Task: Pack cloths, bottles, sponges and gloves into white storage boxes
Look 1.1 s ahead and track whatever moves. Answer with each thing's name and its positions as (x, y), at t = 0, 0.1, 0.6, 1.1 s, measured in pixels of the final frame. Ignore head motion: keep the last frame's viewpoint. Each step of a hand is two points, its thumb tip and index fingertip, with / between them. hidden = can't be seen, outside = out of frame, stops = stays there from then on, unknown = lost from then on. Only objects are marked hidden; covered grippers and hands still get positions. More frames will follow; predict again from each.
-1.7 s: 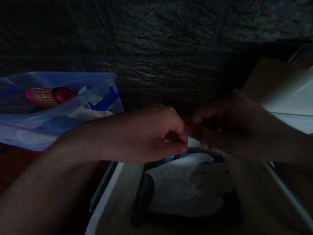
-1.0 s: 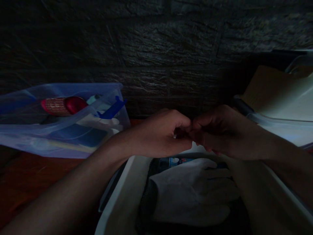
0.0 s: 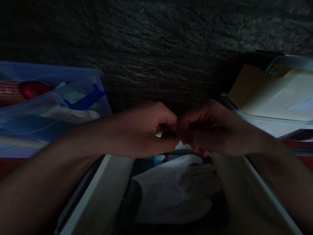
left hand: (177, 143)/(173, 150) (176, 143)/(173, 150) (185, 162)/(179, 151) (186, 165)/(174, 151)
right hand: (184, 143)/(188, 151) (184, 142)/(186, 150) (183, 147)/(186, 153) (210, 134)/(218, 145)

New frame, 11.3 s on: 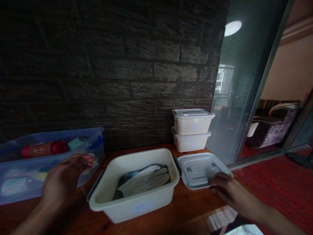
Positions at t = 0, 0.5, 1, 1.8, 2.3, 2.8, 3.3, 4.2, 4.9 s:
white storage box with label: (137, 187) (137, 187) (137, 187) (137, 187) (137, 187) (137, 187) (137, 187) (137, 187) (137, 207)
light grey box lid with handle: (202, 170) (203, 169) (204, 168) (138, 159) (142, 162) (143, 170) (142, 172) stops

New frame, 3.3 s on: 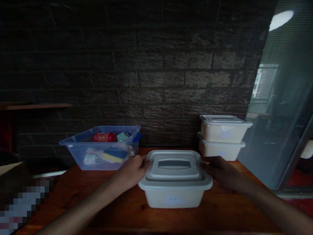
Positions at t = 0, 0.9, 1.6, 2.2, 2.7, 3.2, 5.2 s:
white storage box with label: (175, 193) (175, 193) (176, 193) (176, 174) (176, 167) stops
light grey box lid with handle: (175, 167) (174, 168) (175, 168) (176, 155) (176, 150) stops
left hand: (151, 161)/(150, 168) (151, 160)/(148, 161) (149, 167)/(148, 178) (156, 155)/(152, 164) (158, 151)/(154, 158) (159, 150)/(156, 156) (157, 153)/(155, 156)
right hand: (200, 164)/(199, 170) (202, 164)/(200, 161) (200, 166)/(201, 182) (196, 153)/(198, 161) (194, 149)/(198, 156) (194, 149)/(197, 156) unknown

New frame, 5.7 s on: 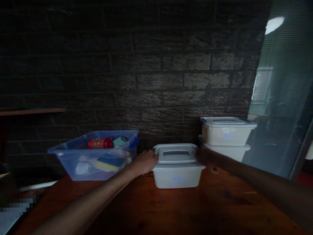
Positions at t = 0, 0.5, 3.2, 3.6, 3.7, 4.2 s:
white storage box with label: (178, 175) (177, 174) (258, 195) (257, 194) (262, 194) (259, 192)
light grey box lid with handle: (177, 155) (175, 154) (245, 166) (245, 165) (248, 166) (245, 167)
right hand: (189, 156)/(193, 157) (199, 149)/(197, 157) (286, 164)/(273, 167) (285, 165)/(274, 167) (286, 165)/(272, 166) (278, 142)/(272, 150)

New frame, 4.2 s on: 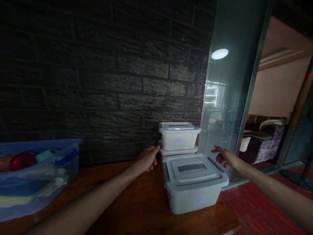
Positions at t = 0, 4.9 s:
white lidded storage box with label: (179, 136) (99, 190)
left hand: (160, 146)/(159, 152) (49, 179)/(77, 171)
right hand: (214, 146)/(211, 152) (147, 159)/(139, 160)

